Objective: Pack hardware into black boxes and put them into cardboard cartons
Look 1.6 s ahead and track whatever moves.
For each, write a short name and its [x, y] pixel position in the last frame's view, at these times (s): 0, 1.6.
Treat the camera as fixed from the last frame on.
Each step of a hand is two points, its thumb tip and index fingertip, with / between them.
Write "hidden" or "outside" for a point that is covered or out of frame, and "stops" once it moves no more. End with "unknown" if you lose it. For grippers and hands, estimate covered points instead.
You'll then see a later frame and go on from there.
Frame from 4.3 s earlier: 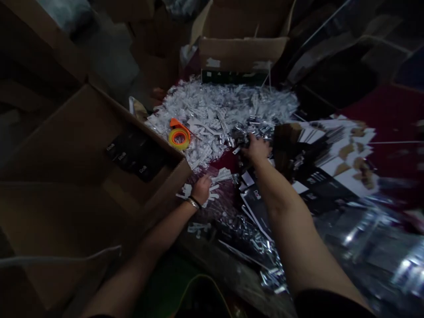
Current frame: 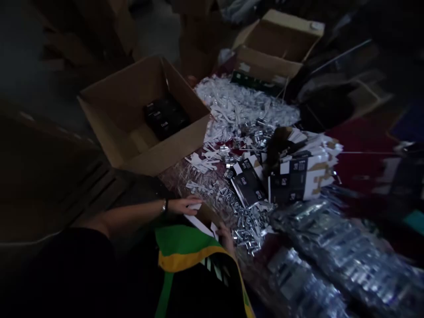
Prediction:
small black product box: [206, 219] [221, 210]
left hand: [196, 213]/[204, 202] [204, 168]/[207, 167]
right hand: [216, 227]/[215, 221] [263, 207]/[263, 206]

